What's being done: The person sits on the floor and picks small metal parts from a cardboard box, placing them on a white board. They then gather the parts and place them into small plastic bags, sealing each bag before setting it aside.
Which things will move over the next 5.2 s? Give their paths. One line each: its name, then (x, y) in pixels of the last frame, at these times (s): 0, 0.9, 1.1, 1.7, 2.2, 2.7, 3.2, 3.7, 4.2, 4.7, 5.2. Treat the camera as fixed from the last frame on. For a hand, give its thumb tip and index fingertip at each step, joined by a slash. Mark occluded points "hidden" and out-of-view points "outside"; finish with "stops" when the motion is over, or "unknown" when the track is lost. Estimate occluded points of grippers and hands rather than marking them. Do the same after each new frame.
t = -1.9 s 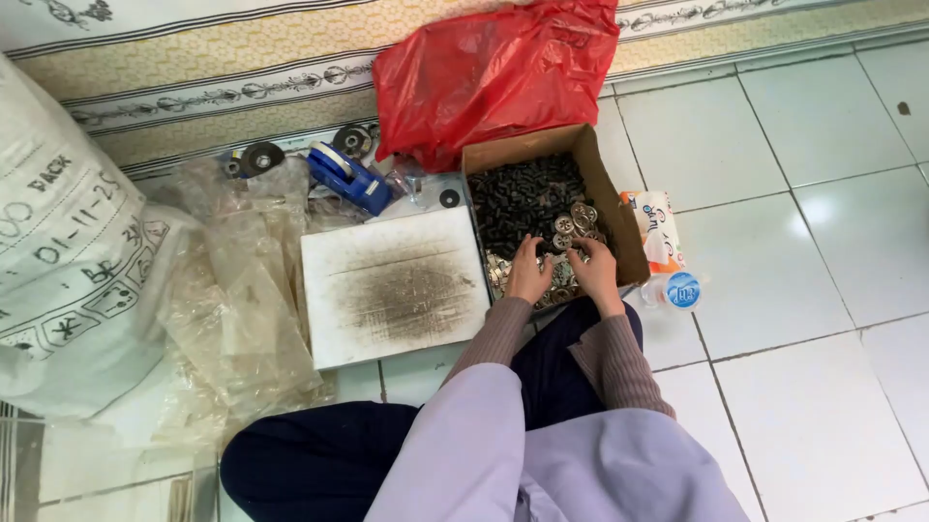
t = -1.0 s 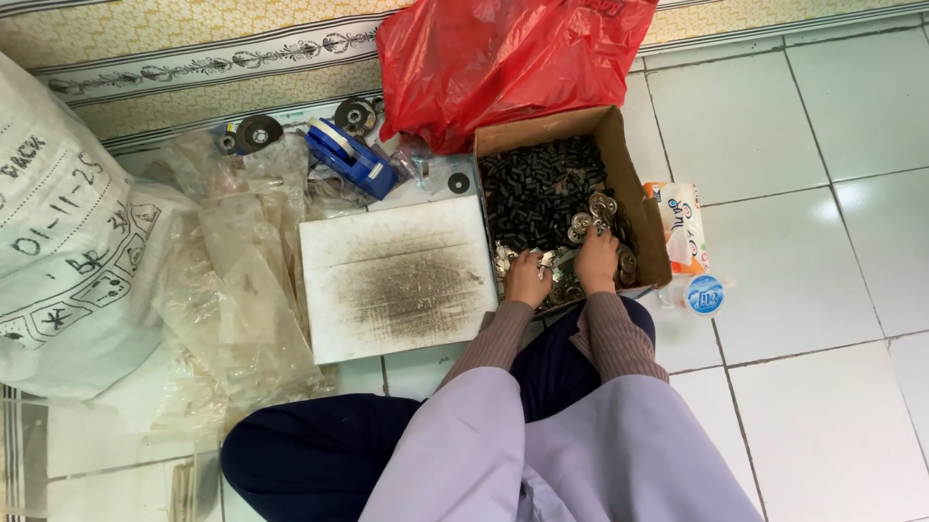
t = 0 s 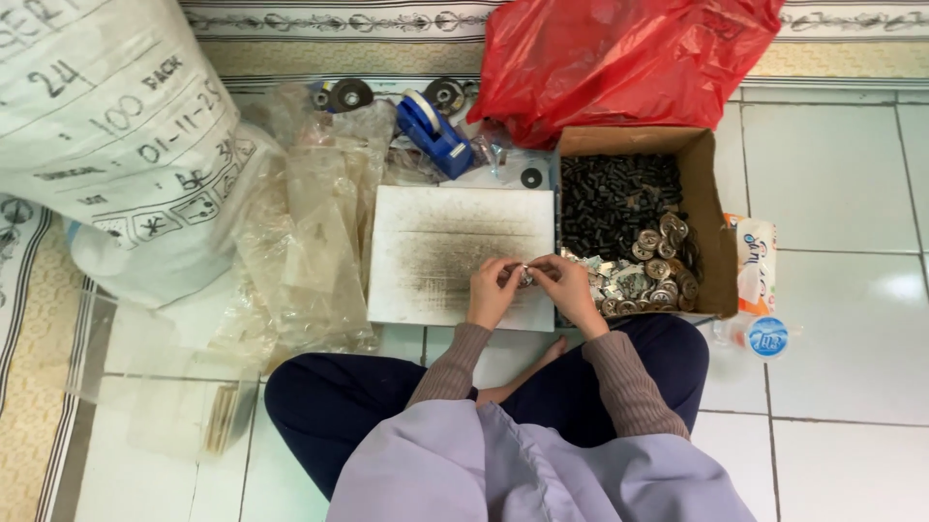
round silver metal disc: (525, 274) (509, 284) (542, 281) (515, 282) stops
round silver metal disc: hidden hidden hidden hidden hidden (629, 249) (625, 245) (607, 261) (498, 278) (489, 277) (482, 279)
left hand: (523, 268)/(520, 264) (509, 288)/(507, 274) (550, 272)/(552, 258) (621, 266)/(631, 244) (620, 268)/(629, 248) (622, 258)/(624, 239) (622, 246)/(619, 238) (604, 263)/(602, 264) (490, 280)/(482, 283) (485, 283)/(474, 290) (492, 270)/(481, 266)
right hand: (528, 268)/(528, 262) (520, 277)/(523, 272) (565, 255)/(567, 250) (640, 252)/(648, 226) (636, 255)/(649, 245) (631, 254)/(637, 251) (635, 247)/(633, 242) (607, 270)/(608, 265) (502, 286)/(505, 286) (497, 284)/(505, 273) (531, 260)/(539, 256)

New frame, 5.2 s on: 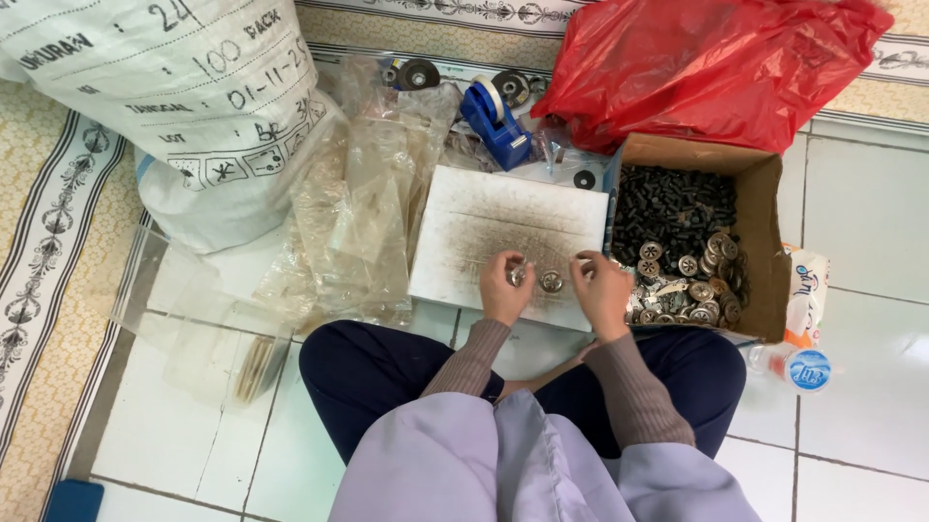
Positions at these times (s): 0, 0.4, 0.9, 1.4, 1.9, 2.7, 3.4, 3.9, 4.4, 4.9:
round silver metal disc: hidden hidden hidden (658, 253) (592, 284) (568, 286) stops
left hand: (530, 265)/(520, 259) (660, 261)/(660, 249) (638, 269)/(640, 254) (653, 257)/(652, 244) (575, 296)/(568, 272) (556, 325)/(554, 285) (576, 305)/(569, 265) (651, 254)/(655, 236) (642, 273)/(650, 255) (672, 241)/(677, 237)
right hand: (569, 260)/(578, 258) (658, 259)/(670, 257) (640, 271)/(658, 269) (661, 256)/(659, 254) (593, 289)/(595, 281) (573, 290)/(574, 279) (610, 269)/(612, 262) (675, 250)/(678, 242) (657, 260)/(665, 255) (680, 254)/(686, 247)

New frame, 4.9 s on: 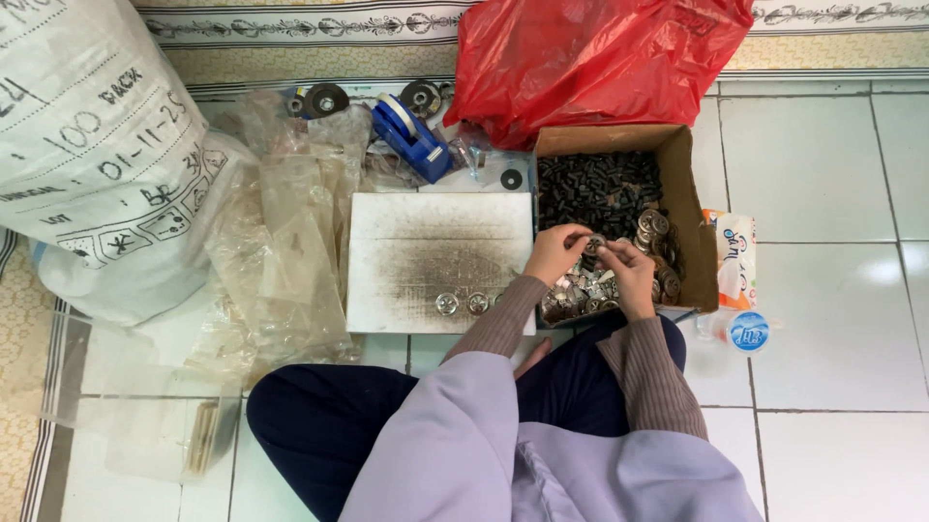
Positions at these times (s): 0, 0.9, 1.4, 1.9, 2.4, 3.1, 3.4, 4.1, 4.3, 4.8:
round silver metal disc: (594, 245) (504, 278) stops
round silver metal disc: hidden hidden hidden hidden hidden hidden hidden hidden (606, 244) (549, 285)
left hand: (587, 238)/(592, 232) (493, 305)/(492, 283) (477, 304)/(473, 286) (479, 308)/(476, 291) (476, 310)/(472, 299) (543, 274)/(539, 258) (611, 254)/(611, 232) (596, 265)/(601, 250) (598, 250)/(598, 238) (540, 288)/(541, 282)
right hand: (598, 248)/(604, 240) (511, 278)/(509, 285) (509, 295)/(505, 286) (505, 299)/(505, 286) (504, 296)/(500, 283) (562, 262)/(567, 251) (621, 240)/(624, 234) (617, 254)/(624, 245) (621, 238)/(619, 236) (558, 287)/(554, 280)

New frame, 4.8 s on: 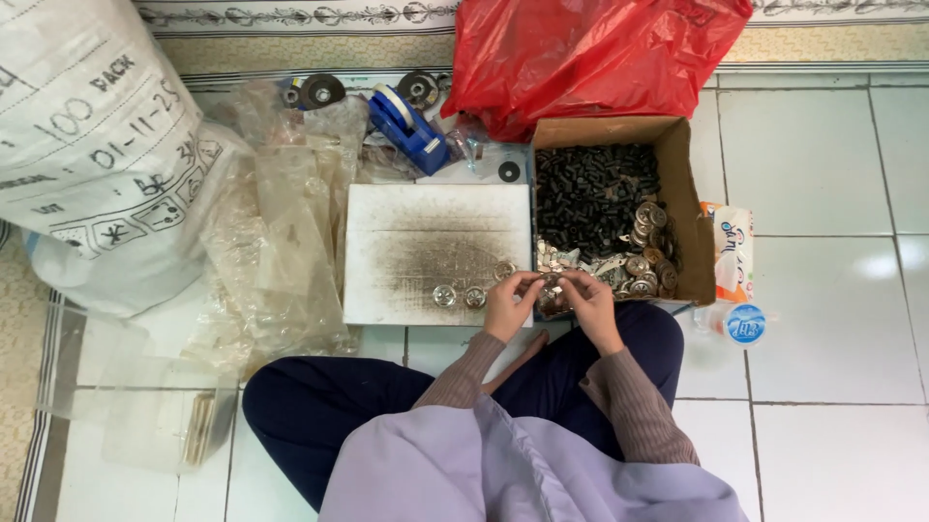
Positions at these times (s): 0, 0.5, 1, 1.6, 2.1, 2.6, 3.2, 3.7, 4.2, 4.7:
round silver metal disc: (550, 278) (510, 277) (470, 275) stops
round silver metal disc: hidden hidden hidden hidden hidden hidden (613, 268) (617, 249) (540, 289) (441, 269)
left hand: (541, 282)/(542, 276) (459, 281)/(464, 274) (471, 288)/(458, 264) (474, 291)/(460, 264) (491, 284)/(482, 263) (622, 272)/(622, 247) (607, 274)/(610, 260) (599, 248)/(602, 245) (535, 290)/(532, 283) (441, 265)/(437, 270)
right hand: (559, 281)/(555, 274) (495, 281)/(487, 278) (479, 279)/(477, 277) (486, 284)/(479, 274) (517, 270)/(511, 259) (637, 244)/(649, 237) (636, 268)/(643, 259) (606, 254)/(615, 247) (538, 296)/(543, 285) (451, 263)/(454, 260)

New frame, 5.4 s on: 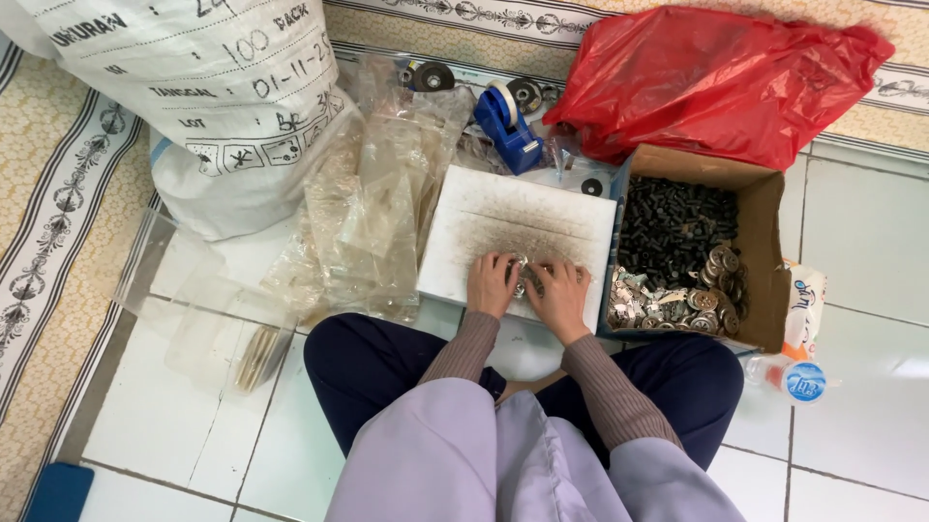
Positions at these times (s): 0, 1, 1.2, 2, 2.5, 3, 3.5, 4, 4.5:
round copper-tinted metal disc: hidden hidden hidden hidden (686, 282) (673, 276) (658, 274) (577, 257) (578, 254)
left hand: (519, 267)/(511, 259) (551, 269)/(551, 250) (627, 267)/(632, 245) (680, 314)/(685, 300) (677, 284)/(673, 267) (661, 278)/(658, 275) (653, 280)/(646, 278) (558, 273)/(559, 261) (563, 267)/(564, 256)
right hand: (526, 279)/(532, 268) (577, 279)/(581, 258) (639, 261)/(642, 251) (693, 310)/(704, 303) (685, 288)/(686, 286) (683, 280)/(680, 279) (662, 275)/(658, 273) (585, 258)/(590, 256) (607, 245)/(609, 248)

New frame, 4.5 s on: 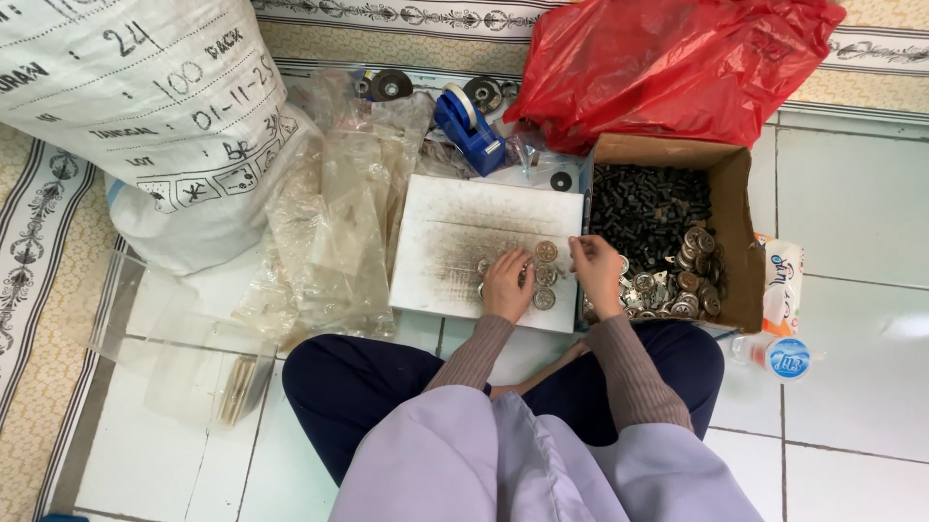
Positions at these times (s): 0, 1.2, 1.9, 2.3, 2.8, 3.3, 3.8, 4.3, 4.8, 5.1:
round silver metal disc: hidden hidden (569, 276) (521, 247) (523, 252) (527, 243) stops
round silver metal disc: hidden hidden hidden hidden hidden hidden (635, 278) (641, 259) (641, 250) (571, 253)
left hand: (532, 266)/(532, 255) (605, 280)/(613, 267) (564, 273)/(561, 267) (516, 249)/(513, 246) (518, 248)/(514, 242) (637, 250)/(638, 241) (631, 287)/(629, 270) (641, 260)/(636, 253) (638, 254)/(630, 250) (562, 253)/(563, 253)
right hand: (572, 240)/(576, 242) (625, 273)/(628, 269) (573, 273)/(582, 266) (525, 248)/(532, 245) (533, 254)/(534, 245) (650, 252)/(654, 245) (648, 283)/(661, 269) (647, 262)/(651, 261) (648, 256)/(647, 253) (577, 258)/(576, 256)

